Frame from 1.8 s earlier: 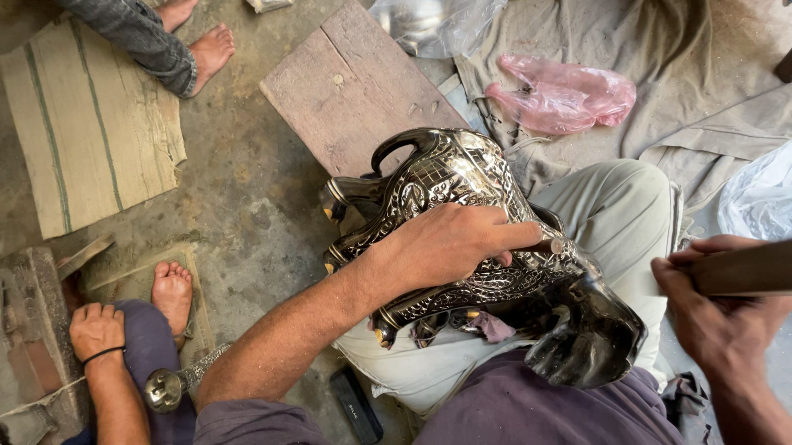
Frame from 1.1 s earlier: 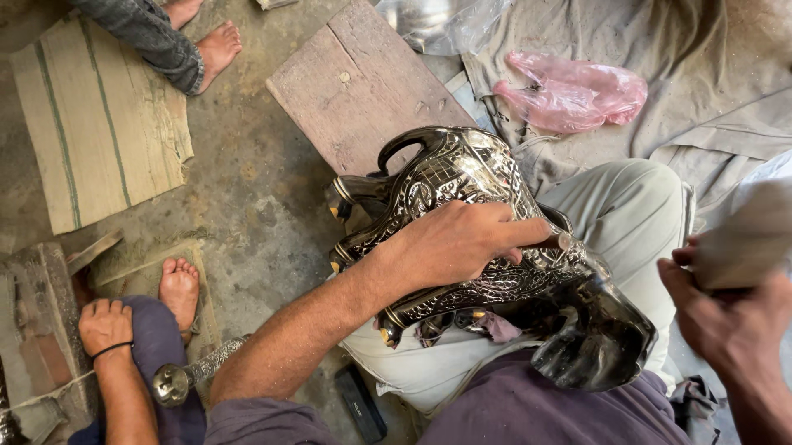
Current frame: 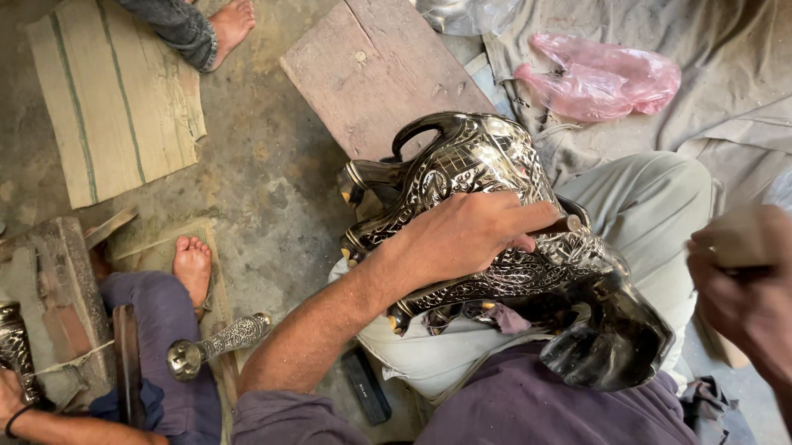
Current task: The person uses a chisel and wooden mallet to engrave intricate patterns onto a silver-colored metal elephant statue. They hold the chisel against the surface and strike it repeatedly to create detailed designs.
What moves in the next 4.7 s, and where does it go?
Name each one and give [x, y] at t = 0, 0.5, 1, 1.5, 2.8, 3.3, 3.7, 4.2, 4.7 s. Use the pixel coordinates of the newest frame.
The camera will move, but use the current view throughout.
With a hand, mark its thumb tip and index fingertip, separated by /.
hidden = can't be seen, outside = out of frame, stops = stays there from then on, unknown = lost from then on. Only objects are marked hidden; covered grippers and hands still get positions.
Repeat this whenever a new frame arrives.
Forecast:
small metal chisel: [564, 225] [559, 222] [552, 224] [540, 219] [538, 220] [512, 209] [464, 210] [433, 262] [451, 263]
wooden mallet stick: [745, 241] [698, 214] [754, 206] [746, 185] [686, 202] [677, 223] outside [757, 173] [600, 126]
left hand: [534, 247]/[552, 218] [527, 238]/[547, 213] [533, 250]/[543, 216] [519, 241]/[544, 200] [524, 244]/[534, 211] [524, 233]/[521, 200] [481, 225]/[468, 199] [450, 255]/[442, 254] [466, 256]/[461, 256]
right hand: [698, 262]/[705, 238] [684, 240]/[707, 213] [670, 232]/[689, 209] [719, 208]/[687, 195] [691, 246]/[698, 235] [702, 290]/[719, 283] [722, 309]/[751, 307] [701, 250]/[750, 234] [685, 196]/[683, 151]

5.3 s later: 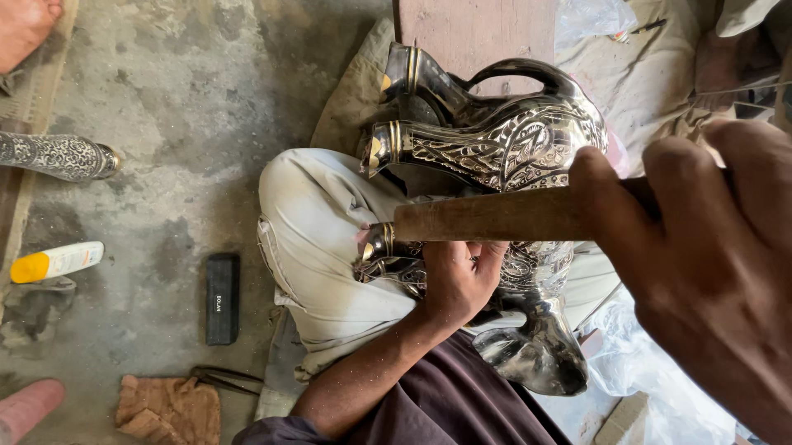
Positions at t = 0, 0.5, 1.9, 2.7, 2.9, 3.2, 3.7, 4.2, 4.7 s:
small metal chisel: hidden hidden hidden [486, 228] [494, 226] [509, 221] [536, 212] [569, 202] [617, 245]
wooden mallet stick: [557, 213] [553, 221] [568, 247] [562, 251] [573, 220] [588, 226] [638, 248] [668, 261] [699, 273]
left hand: [502, 234]/[487, 225] [511, 239]/[504, 217] [507, 255]/[494, 247] [515, 236]/[499, 229] [516, 234]/[500, 223] [515, 239]/[510, 228] [509, 248]/[505, 236] [576, 231]/[582, 193] [574, 223]/[641, 228]
right hand: [599, 207]/[575, 147] [667, 219]/[644, 172] [683, 250]/[685, 182] [631, 225]/[613, 163] [641, 218]/[641, 163] [656, 219]/[671, 176] [746, 265]/[770, 261] [730, 310]/[745, 318] [689, 330]/[689, 337]

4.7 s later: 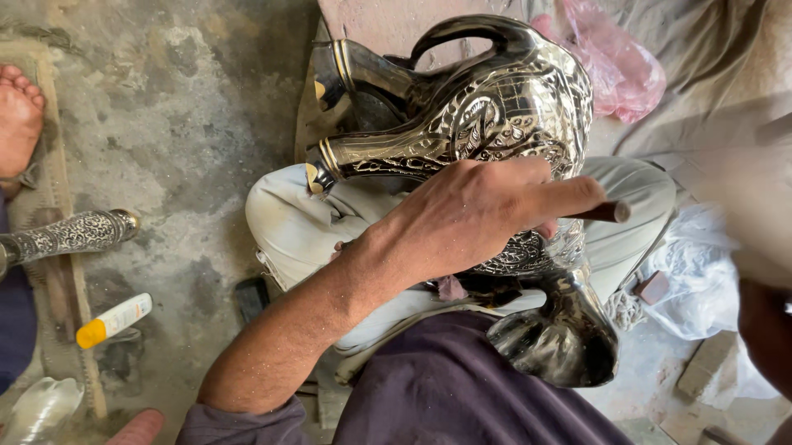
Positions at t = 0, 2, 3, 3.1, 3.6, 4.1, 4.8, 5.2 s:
small metal chisel: [592, 211] [563, 202] [516, 192] [523, 191] [533, 190] [542, 191] [528, 204] [525, 207]
wooden mallet stick: [755, 198] [665, 249] [761, 194] [777, 180] outside [754, 169] [681, 175] [672, 188]
left hand: [544, 191]/[612, 188] [528, 199]/[570, 188] [520, 226]/[527, 171] [520, 227]/[534, 173] [528, 220]/[538, 179] [533, 220]/[550, 161] [534, 222]/[552, 185] [532, 229]/[553, 193]
right hand: [748, 270]/[752, 277] [646, 261]/[654, 261] [691, 264]/[709, 264] [711, 249]/[725, 252] [745, 191]/[757, 183] [730, 188]/[740, 176] [731, 197]/[740, 184] [721, 220]/[734, 209]

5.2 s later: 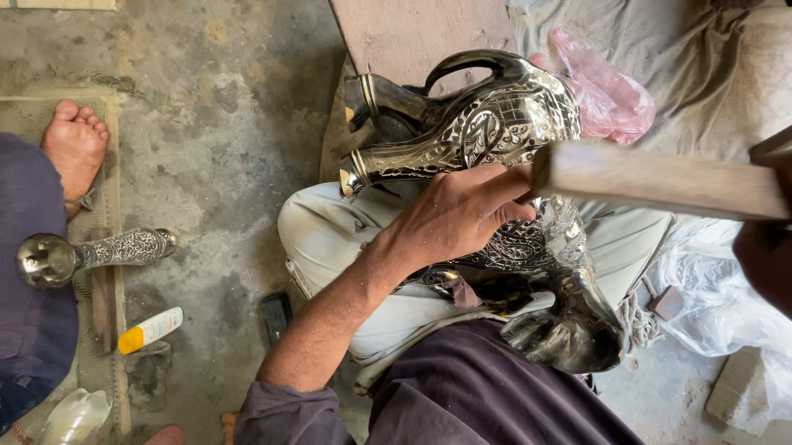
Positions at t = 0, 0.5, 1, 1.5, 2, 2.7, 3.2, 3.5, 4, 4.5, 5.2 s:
small metal chisel: [526, 197] [516, 177] [523, 157] [528, 166] [528, 177] [532, 177] [532, 182] [472, 160] [545, 167] [491, 179] [533, 172]
wooden mallet stick: [674, 182] [677, 202] [746, 84] [611, 140] [601, 152] [720, 123] [652, 143] [689, 100] [733, 120] [563, 139] [610, 138]
left hand: [535, 216]/[550, 182] [532, 201]/[537, 164] [535, 187]/[529, 149] [535, 186]/[532, 150] [536, 193]/[534, 166] [512, 195]/[539, 163] [517, 198]/[537, 167] [496, 174]/[485, 164] [532, 191]/[556, 147] [510, 188]/[498, 183] [529, 185]/[534, 170]
right hand: [725, 208]/[736, 196] [718, 242]/[734, 231] [688, 212]/[707, 197] [674, 173]/[698, 151] [662, 175]/[682, 157] [677, 189]/[687, 173] [676, 197]/[685, 177] [686, 209]/[695, 187] [688, 228]/[698, 203] [679, 140]/[671, 106] [686, 169]/[703, 138]

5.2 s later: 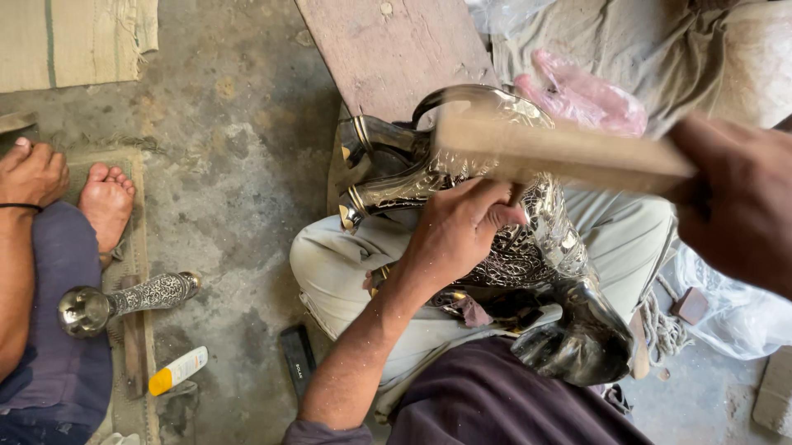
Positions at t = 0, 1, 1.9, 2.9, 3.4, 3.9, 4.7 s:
small metal chisel: [516, 194] [487, 195] hidden hidden [501, 200] [599, 214] [582, 207]
wooden mallet stick: [588, 156] [657, 178] [480, 214] [518, 202] [579, 131] [690, 200] [709, 209]
left hand: [515, 206]/[516, 192] [499, 208]/[494, 205] [497, 224]/[486, 229] [495, 227]/[491, 215] [514, 206]/[506, 190] [566, 207]/[592, 185] [551, 208]/[600, 186]
right hand: [664, 180]/[674, 151] [658, 248]/[693, 227] [541, 185]/[518, 154] [617, 195]/[601, 154] [683, 172]/[682, 135] [689, 226]/[707, 219] [683, 260]/[705, 260]

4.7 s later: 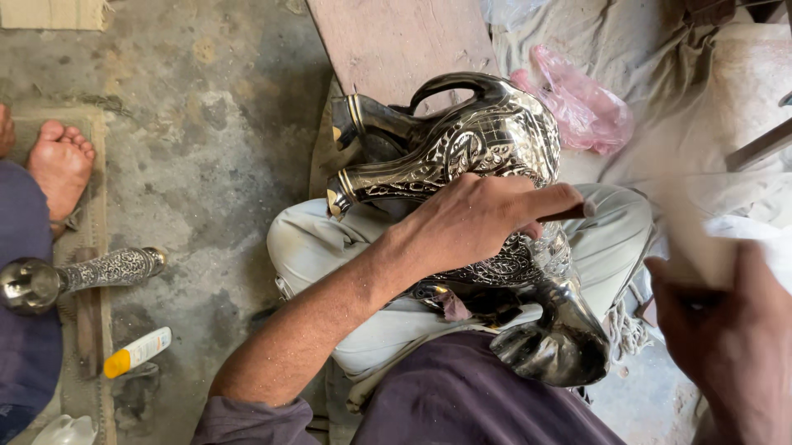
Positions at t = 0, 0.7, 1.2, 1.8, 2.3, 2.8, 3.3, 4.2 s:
small metal chisel: [567, 213] [331, 263] [305, 272] [295, 285] [286, 294] [395, 81] [434, 50] [435, 55]
wooden mallet stick: [687, 222] [620, 257] [591, 254] [661, 206] [592, 239] [579, 170] outside outside
left hand: [535, 211]/[587, 192] [352, 263]/[338, 252] [323, 279]/[316, 263] [310, 284]/[306, 272] [305, 294]/[284, 284] [434, 85]/[400, 72] [471, 65]/[436, 75] [474, 62]/[443, 70]
right hand: [659, 271]/[679, 272] [582, 283]/[591, 289] [577, 269]/[563, 264] [603, 261]/[607, 226] [563, 301]/[565, 270] [584, 236]/[607, 187] outside outside

